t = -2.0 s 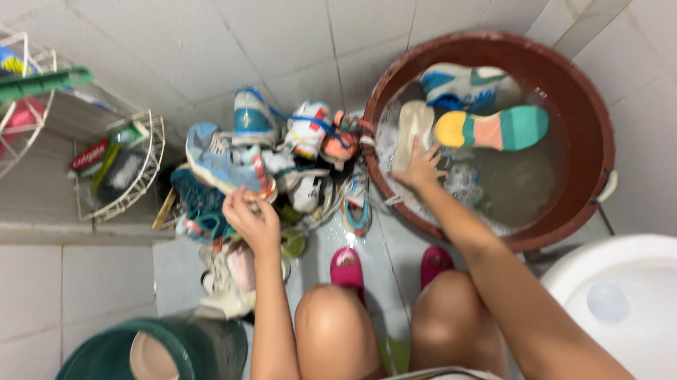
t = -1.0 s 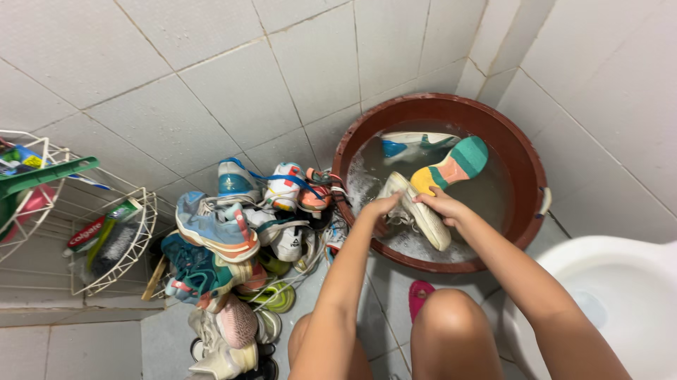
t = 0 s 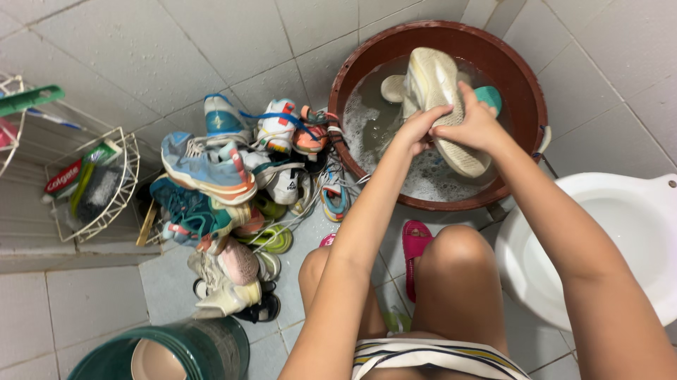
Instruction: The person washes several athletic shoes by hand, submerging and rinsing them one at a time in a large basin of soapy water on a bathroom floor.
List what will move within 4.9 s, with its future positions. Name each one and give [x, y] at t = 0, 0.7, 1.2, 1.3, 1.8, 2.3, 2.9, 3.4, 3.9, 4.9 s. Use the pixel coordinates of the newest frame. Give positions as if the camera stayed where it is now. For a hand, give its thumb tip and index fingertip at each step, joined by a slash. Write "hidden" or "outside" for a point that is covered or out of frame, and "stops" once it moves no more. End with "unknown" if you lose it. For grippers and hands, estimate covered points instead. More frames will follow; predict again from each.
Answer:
cream white sneaker: [442, 109] [367, 81] [173, 126] [185, 141] [203, 159] [181, 167] [197, 172] stops
teal sneaker with yellow heel: [487, 101] [487, 101] [487, 101] [487, 101] [487, 101] [449, 132] [437, 139] [450, 125] [449, 131] [366, 128]
left hand: [448, 106]/[445, 111] [364, 71]/[355, 72] [195, 137]/[200, 152] [207, 154]/[197, 160] [204, 180]/[166, 180] [183, 193]/[152, 186] [265, 182]/[256, 170] [394, 166]/[385, 155] [372, 166]/[369, 155] [361, 193]/[335, 147]
right hand: [436, 135]/[464, 83] [365, 128]/[375, 58] [226, 175]/[192, 127] [234, 182]/[201, 147] [325, 140]/[315, 125] [428, 175]/[408, 133] [449, 149]/[463, 108] [458, 128]/[473, 82] [474, 124]/[466, 98] [400, 118]/[393, 93]

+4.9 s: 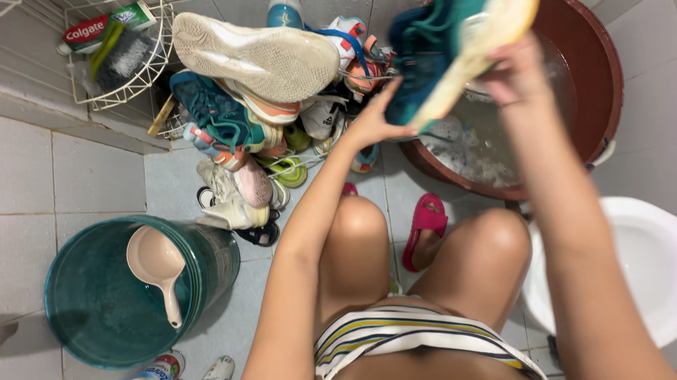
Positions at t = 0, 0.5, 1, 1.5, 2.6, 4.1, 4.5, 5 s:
teal sneaker with yellow heel: [457, 53] [354, 127] [353, 116] [359, 111] [347, 125] [347, 125] [347, 125] [339, 128]
white sneaker with blue heel and laces: [490, 57] [490, 57] [508, 76] [496, 67] [523, 31] [319, 159] [307, 198] [305, 208]
left hand: [412, 135]/[398, 74] [344, 155]/[351, 117] [347, 145]/[347, 113] [348, 133]/[344, 117] [493, 125]/[471, 74] [310, 213]/[293, 202] [295, 237]/[280, 227] [299, 246]/[274, 236]
right hand: [496, 55]/[497, 21] [419, 86]/[415, 69] [487, 100]/[497, 46] [487, 92]/[506, 39] [500, 62]/[576, 30] [331, 153]/[331, 151] [364, 140]/[372, 135] [350, 124]/[389, 121]

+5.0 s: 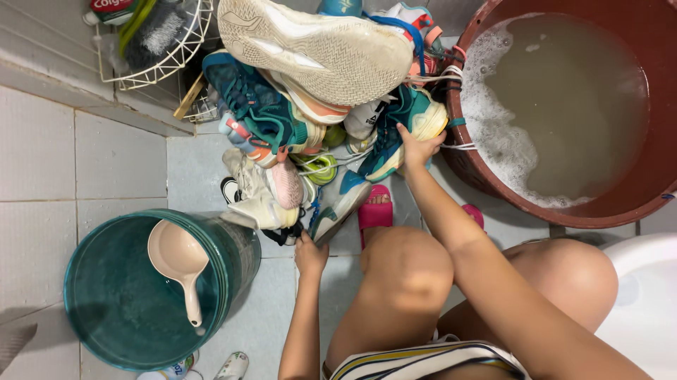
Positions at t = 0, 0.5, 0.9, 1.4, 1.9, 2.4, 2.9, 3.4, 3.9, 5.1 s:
teal sneaker with yellow heel: [405, 132] [421, 121] [415, 135] [434, 128] [660, 172] outside outside outside outside outside
white sneaker with blue heel and laces: [338, 206] [349, 193] stops
left hand: [326, 245]/[302, 230] [316, 186]/[310, 174] [348, 180]/[347, 171] [391, 152]/[378, 123] [495, 91]/[498, 88] outside [668, 134]/[672, 92] [488, 121]/[481, 99] [489, 126]/[483, 105] [485, 128]/[479, 107]
right hand: [403, 126]/[446, 130] [438, 125]/[457, 126] [441, 121]/[436, 117] [416, 147]/[444, 124] [545, 159]/[587, 88] outside outside outside [663, 119]/outside [673, 116]/outside

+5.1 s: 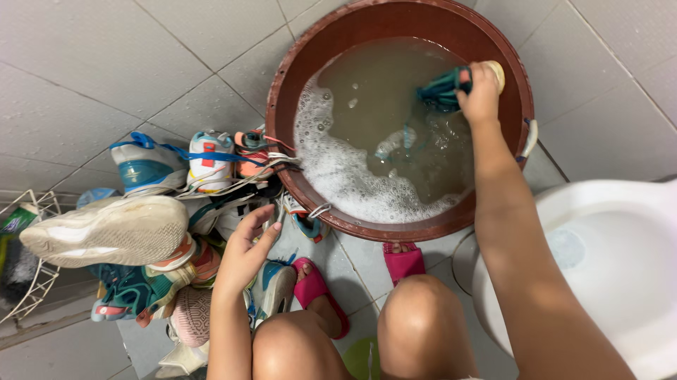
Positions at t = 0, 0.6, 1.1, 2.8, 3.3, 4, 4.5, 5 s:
teal sneaker with yellow heel: [460, 87] [468, 66] [468, 64] hidden hidden [456, 98] [476, 75] [475, 72]
teal sneaker with yellow heel: [140, 285] [140, 285] [140, 285] [122, 288] [112, 305] [216, 220] [415, 28] [452, 31]
left hand: [278, 227]/[273, 208] [275, 228]/[270, 210] [275, 228]/[268, 209] [163, 302]/[135, 310] [83, 317]/[82, 330] [129, 234]/[164, 226] [365, 11]/[374, 22] [430, 27]/[432, 33]
right hand: [456, 92]/[471, 64] [459, 80]/[456, 53] [460, 76]/[459, 55] unknown

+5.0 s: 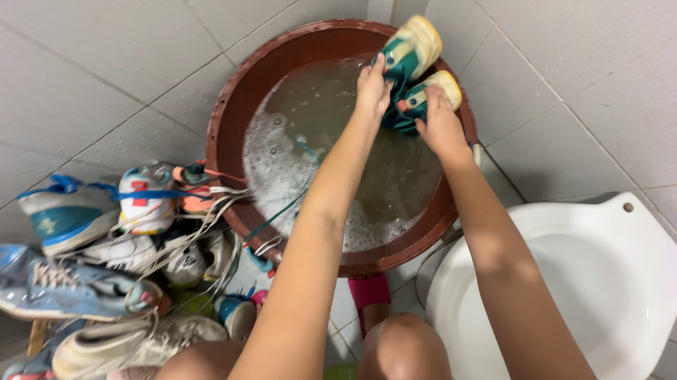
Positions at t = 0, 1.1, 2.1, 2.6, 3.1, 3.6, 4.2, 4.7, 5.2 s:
teal sneaker with yellow heel: [425, 102] [427, 106] [423, 109] [440, 102] [443, 103] [438, 107] [441, 107] [438, 105] [434, 105]
teal sneaker with yellow heel: [402, 58] [399, 74] [395, 76] [413, 69] [412, 71] [413, 72] [416, 72] [410, 68] [406, 72]
white sneaker with blue heel and laces: [69, 214] [69, 214] [94, 231] [80, 209] [353, 64] [363, 51] [378, 66] [377, 48] [368, 68]
left hand: [380, 55]/[383, 60] [364, 122]/[354, 120] [89, 246]/[67, 228] outside [314, 58]/[298, 45] [358, 50]/[348, 50] [387, 66]/[377, 65] [377, 54]/[367, 46] [270, 134]/[262, 112]
right hand: [418, 123]/[427, 88] [404, 122]/[400, 75] [408, 120]/[405, 75] [418, 118]/[414, 72] [414, 120]/[410, 77] [410, 120]/[405, 84] [414, 126]/[408, 84] [415, 121]/[412, 75] [413, 120]/[412, 78]

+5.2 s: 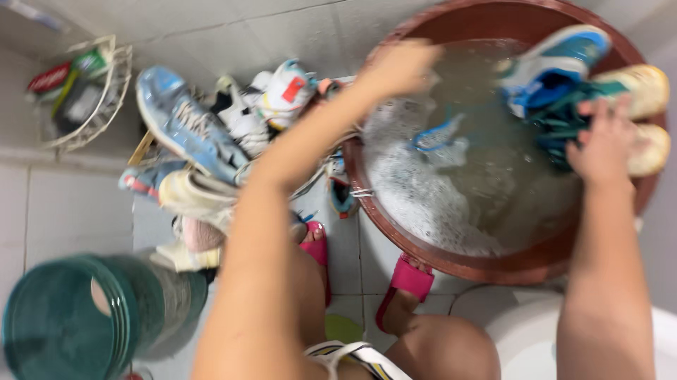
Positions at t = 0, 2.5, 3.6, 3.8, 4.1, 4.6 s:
teal sneaker with yellow heel: [605, 148] [562, 169] [632, 154] stops
teal sneaker with yellow heel: [605, 97] [554, 129] [626, 113] stops
white sneaker with blue heel and laces: hidden [289, 246] [521, 157] [565, 183] [591, 187] [598, 190]
white sneaker with blue heel and laces: [552, 69] [552, 69] [552, 69] [552, 69] [552, 69] [463, 99]
left hand: [424, 83]/[431, 57] [275, 273]/[263, 258] [479, 190]/[471, 159] [502, 221]/[502, 195] [500, 225]/[507, 204] [441, 146]/[456, 90]
right hand: [565, 150]/[601, 107] [572, 189]/[634, 134] [608, 155]/[606, 159] [633, 165]/[608, 156] [621, 193]/[650, 154] [601, 220]/[633, 167]

